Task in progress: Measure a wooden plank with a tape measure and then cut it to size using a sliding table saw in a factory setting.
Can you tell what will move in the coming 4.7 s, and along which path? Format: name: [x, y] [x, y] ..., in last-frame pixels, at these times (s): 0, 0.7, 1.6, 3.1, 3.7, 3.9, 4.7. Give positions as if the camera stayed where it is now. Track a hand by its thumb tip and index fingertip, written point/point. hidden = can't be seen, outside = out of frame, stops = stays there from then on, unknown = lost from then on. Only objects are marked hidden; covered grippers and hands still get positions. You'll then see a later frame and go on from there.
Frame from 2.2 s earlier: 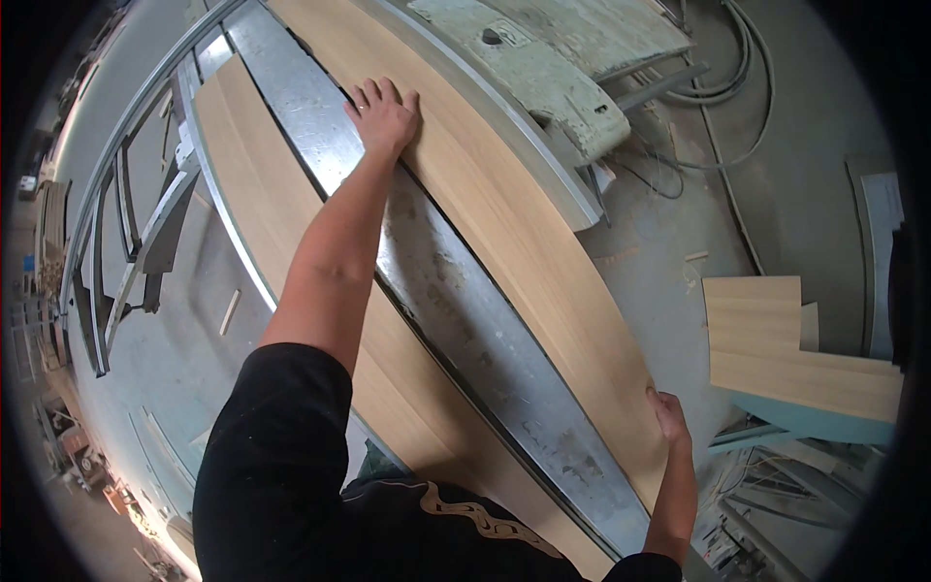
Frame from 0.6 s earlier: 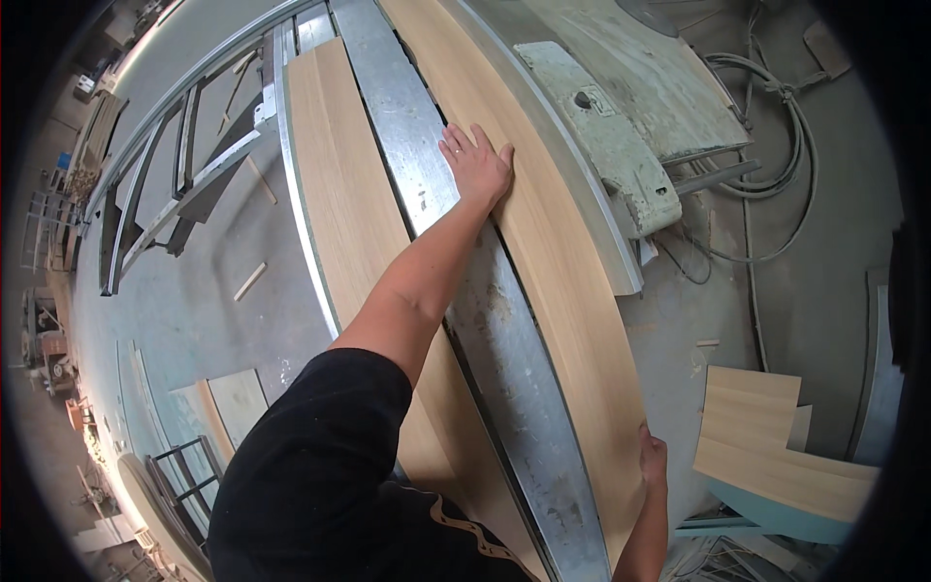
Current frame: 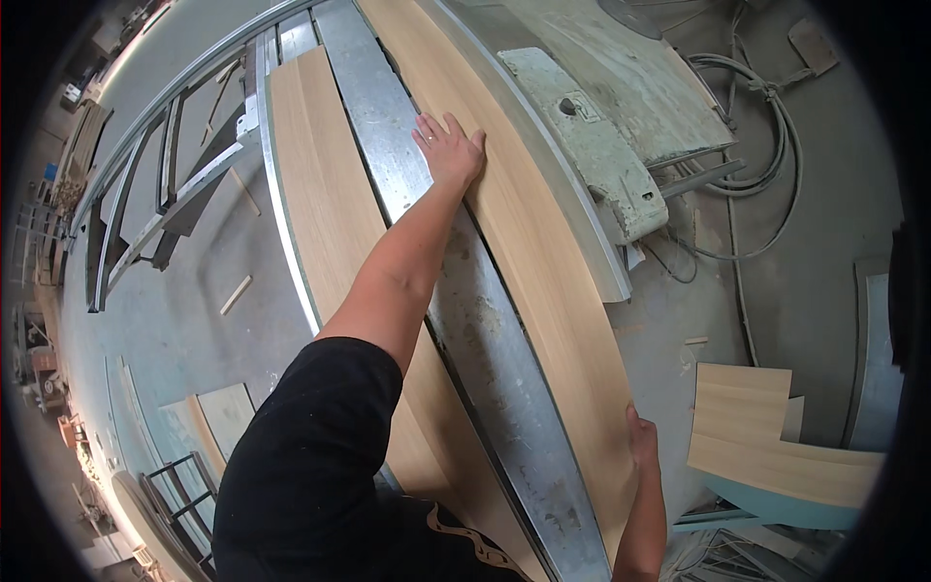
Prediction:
left hand: [479, 131]/[441, 112] [508, 178]/[468, 154] [484, 142]/[447, 123] [505, 181]/[464, 157] [493, 158]/[453, 136] [487, 150]/[448, 129] [502, 169]/[465, 145]
right hand: [628, 406]/[630, 435] [629, 400]/[635, 429] [618, 363]/[624, 396] [634, 436]/[637, 462] [631, 417]/[637, 444] [628, 408]/[633, 436] [625, 387]/[632, 419]

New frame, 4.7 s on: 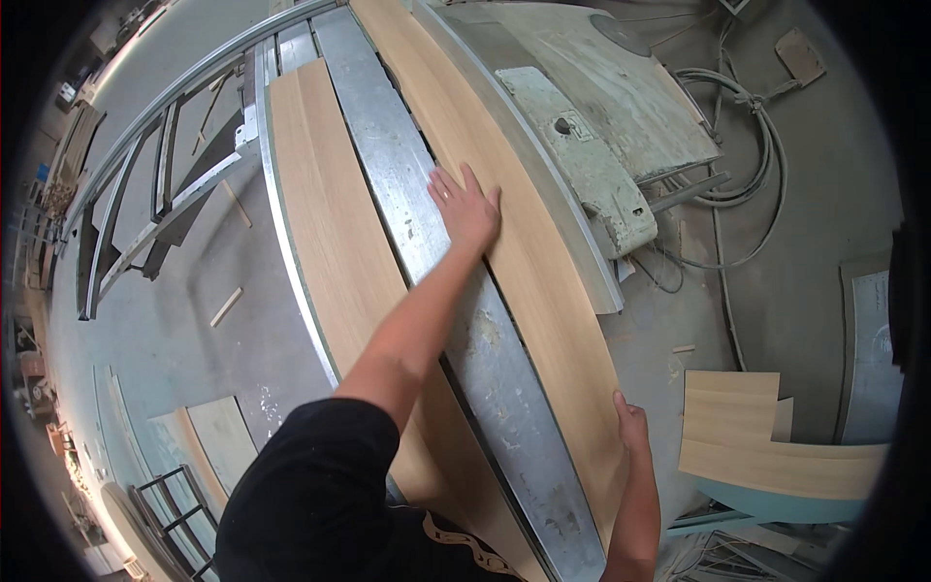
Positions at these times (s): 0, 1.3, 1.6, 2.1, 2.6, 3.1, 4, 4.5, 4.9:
long light wooden plank: [535, 265] [542, 293] [528, 271] [536, 267] [546, 276] [537, 272] [529, 264] [533, 285] [529, 299]
left hand: [494, 184]/[458, 160] [476, 163]/[442, 143] [472, 160]/[437, 140] [471, 148]/[437, 129] [505, 216]/[469, 189] [492, 189]/[458, 165] [468, 149]/[436, 129] [491, 192]/[458, 166] [490, 187]/[456, 162]
right hand: [616, 392]/[624, 422] [618, 409]/[621, 430] [630, 473]/[637, 490] [634, 464]/[640, 483] [634, 460]/[641, 481] [630, 444]/[638, 466] [621, 413]/[627, 437] [620, 416]/[626, 441] [639, 495]/[637, 510]

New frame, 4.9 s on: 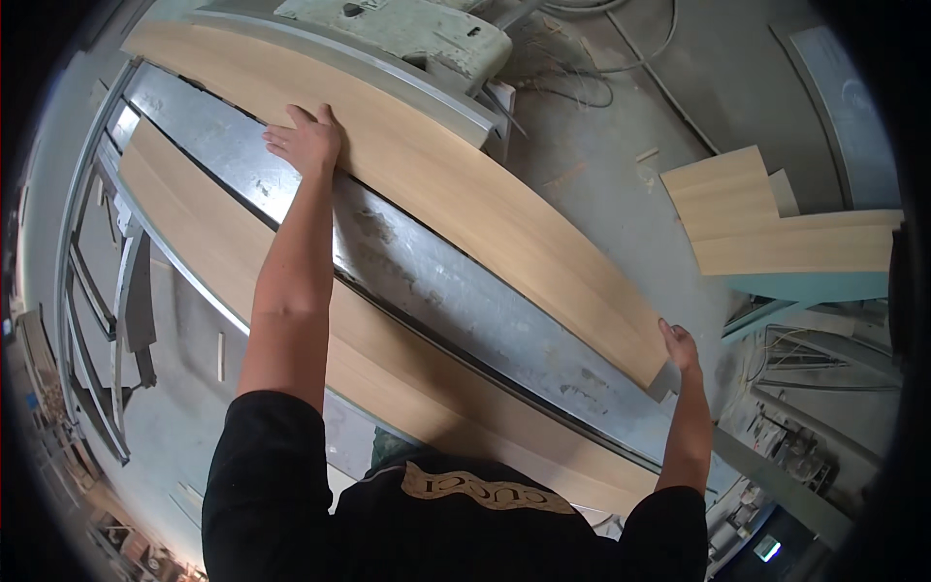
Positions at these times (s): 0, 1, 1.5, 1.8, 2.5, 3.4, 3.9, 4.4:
long light wooden plank: [425, 175] [421, 155] [408, 142] [416, 135] [378, 130] [373, 112] [348, 99] [334, 93]
right hand: [667, 326]/[674, 344] [663, 352]/[660, 348] [657, 343]/[656, 339] [652, 333]/[651, 328] [643, 321]/[641, 321] [634, 310]/[634, 308] [621, 300]/[622, 299] [604, 283]/[605, 282]

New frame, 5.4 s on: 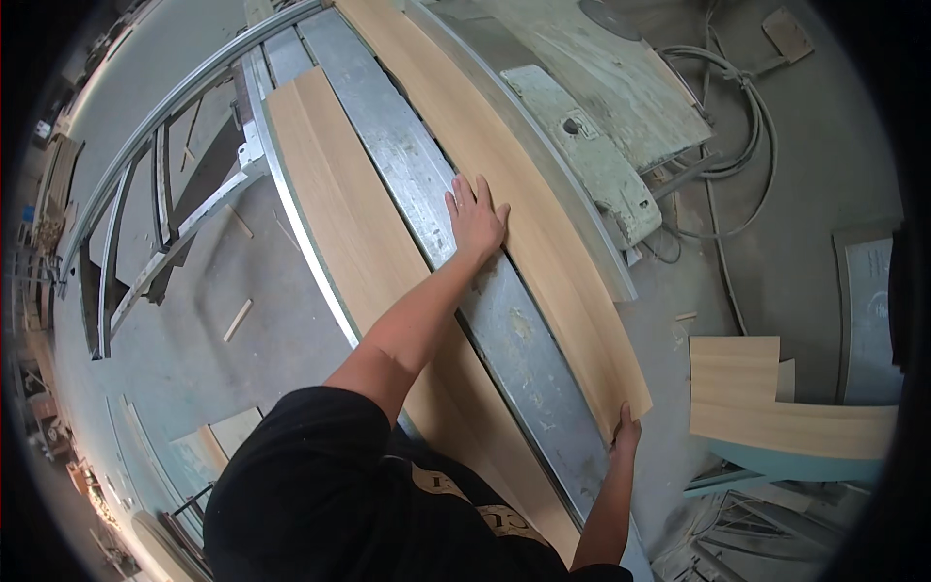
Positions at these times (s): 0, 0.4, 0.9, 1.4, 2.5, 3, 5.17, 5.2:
long light wooden plank: [509, 182] [503, 172] [486, 147] [487, 146] [471, 121] [470, 117] [456, 105] [453, 105]
left hand: [505, 202]/[475, 172] [496, 190]/[465, 161] [482, 169]/[454, 142] [492, 182]/[464, 154] [478, 162]/[452, 136] unknown
right hand: [626, 402]/[624, 402] [622, 390]/[619, 394] [615, 373]/[613, 375] [611, 361]/[610, 362] [592, 319]/[592, 331] [585, 302]/[586, 316] [566, 251]/[545, 222] [566, 250]/[544, 221]

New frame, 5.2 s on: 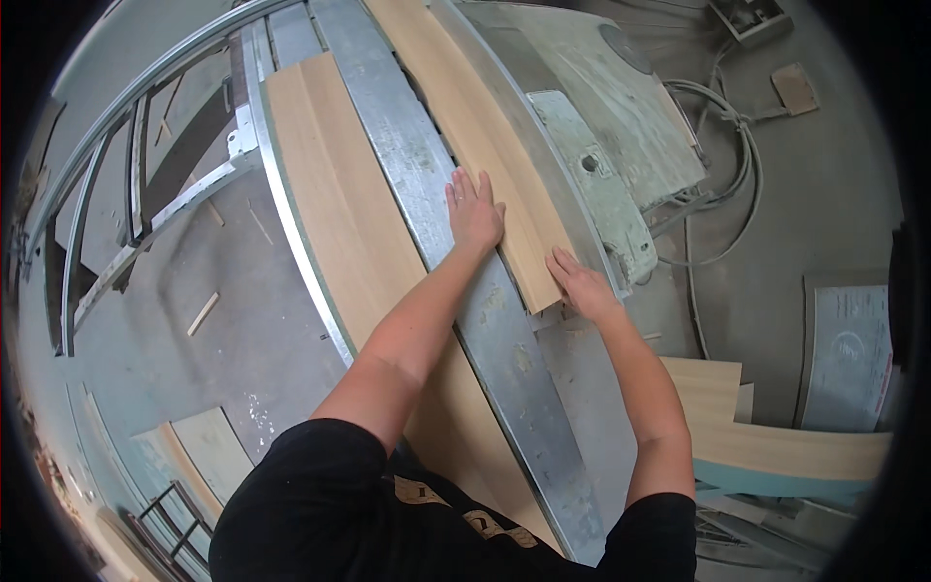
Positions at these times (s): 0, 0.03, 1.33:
long light wooden plank: [476, 124] [472, 123] [458, 106]
left hand: [501, 203]/[479, 169] [500, 202]/[477, 169] [487, 189]/[464, 156]
right hand: [566, 286]/[550, 256] [566, 286]/[548, 256] [551, 254]/[534, 225]

